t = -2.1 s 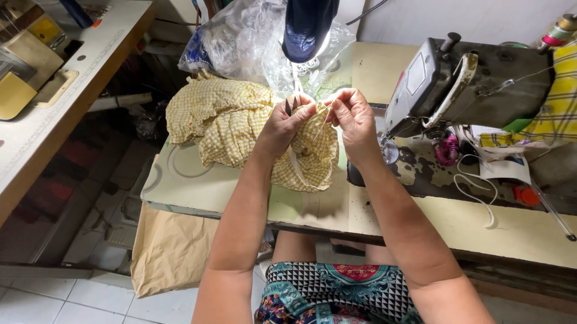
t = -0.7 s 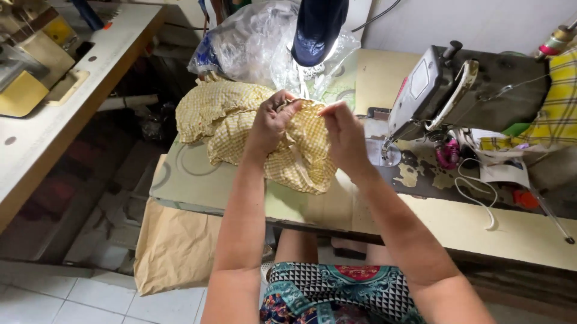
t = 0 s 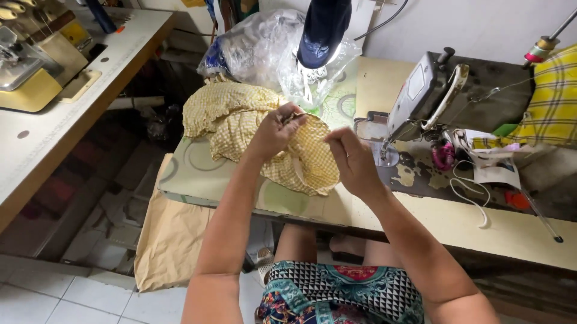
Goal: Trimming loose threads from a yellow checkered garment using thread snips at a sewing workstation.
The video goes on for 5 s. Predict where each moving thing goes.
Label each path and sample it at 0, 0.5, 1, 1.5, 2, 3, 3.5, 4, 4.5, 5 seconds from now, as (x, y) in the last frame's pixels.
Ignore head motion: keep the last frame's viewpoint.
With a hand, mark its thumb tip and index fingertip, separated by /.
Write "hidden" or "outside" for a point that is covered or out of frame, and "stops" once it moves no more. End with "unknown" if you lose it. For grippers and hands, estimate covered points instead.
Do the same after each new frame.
yellow checkered garment: (261, 131) (258, 132) (259, 133) (260, 131) (260, 127) (261, 117) (258, 118) (264, 120) (271, 119) (270, 118)
dark metal thread snips: (286, 118) (279, 115) (287, 126) (295, 159) (298, 132) (308, 133) (303, 97) (294, 115) (308, 115) (310, 118)
left hand: (307, 124)/(304, 123) (297, 120)/(295, 122) (305, 139)/(301, 119) (312, 144)/(310, 158) (313, 117)/(315, 126) (319, 108)/(325, 133) (321, 76)/(322, 85) (311, 102)/(307, 112) (326, 103)/(321, 113) (331, 107)/(321, 119)
right hand: (334, 142)/(325, 140) (353, 154)/(359, 134) (335, 130)/(338, 128) (327, 168)/(324, 165) (324, 135)/(329, 110) (350, 114)/(342, 119) (312, 128)/(336, 111) (350, 104)/(342, 94) (338, 109)/(339, 106) (335, 114)/(339, 106)

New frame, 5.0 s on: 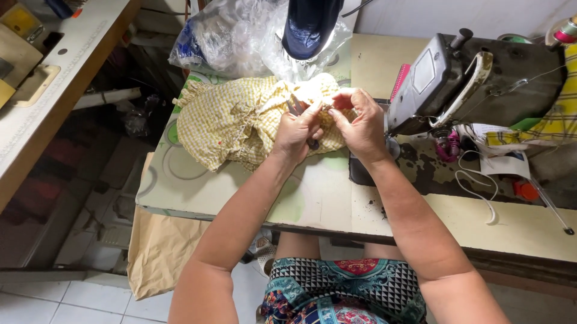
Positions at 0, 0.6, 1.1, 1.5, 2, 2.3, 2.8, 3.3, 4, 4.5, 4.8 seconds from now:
yellow checkered garment: (254, 118) (257, 119) (255, 119) (255, 118) (256, 118) (255, 118) (255, 118) (256, 119) (249, 118) (240, 115) (244, 118)
dark metal thread snips: (300, 114) (306, 117) (305, 115) (304, 115) (306, 114) (301, 113) (304, 112) (302, 112) (277, 102) (264, 98) (273, 101)
left hand: (323, 100)/(312, 115) (331, 104)/(321, 117) (330, 104)/(320, 119) (326, 104)/(318, 116) (331, 107)/(324, 120) (322, 102)/(315, 115) (325, 103)/(316, 117) (322, 102)/(318, 113) (292, 88)/(289, 96) (276, 83)/(275, 92) (291, 90)/(287, 94)
right hand: (328, 109)/(332, 101) (335, 110)/(336, 109) (342, 105)/(343, 110) (331, 108)/(339, 104) (343, 104)/(343, 108) (364, 96)/(365, 96) (328, 113)/(330, 106) (335, 108)/(335, 109) (317, 122)/(316, 127) (305, 143)/(317, 119) (319, 124)/(331, 108)

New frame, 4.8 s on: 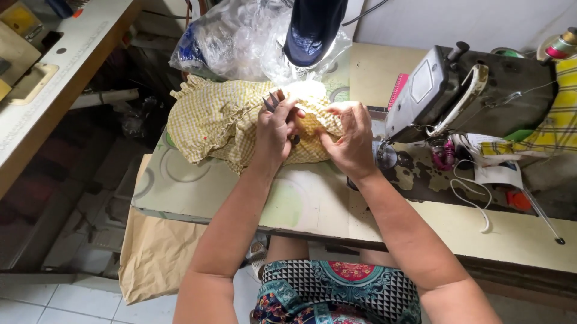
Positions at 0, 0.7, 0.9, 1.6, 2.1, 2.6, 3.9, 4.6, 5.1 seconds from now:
dark metal thread snips: (274, 106) (297, 119) (298, 122) (302, 126) (285, 117) (294, 120) (293, 124) (283, 115) (277, 112)
loose white thread: hidden hidden hidden hidden hidden hidden hidden (324, 128) (336, 136)
left hand: (292, 96)/(288, 100) (303, 119)/(308, 112) (302, 121)/(303, 118) (305, 122)/(304, 123) (286, 119)/(284, 117) (303, 122)/(292, 121) (312, 125)/(297, 126) (302, 126)/(300, 113) (304, 116)/(304, 118)
right hand: (319, 130)/(331, 114) (332, 126)/(325, 130) (321, 139)/(323, 135) (343, 116)/(338, 120) (319, 161)/(321, 161) (310, 128)/(312, 125) (318, 132)/(322, 133) (327, 126)/(331, 115) (346, 101)/(329, 100)

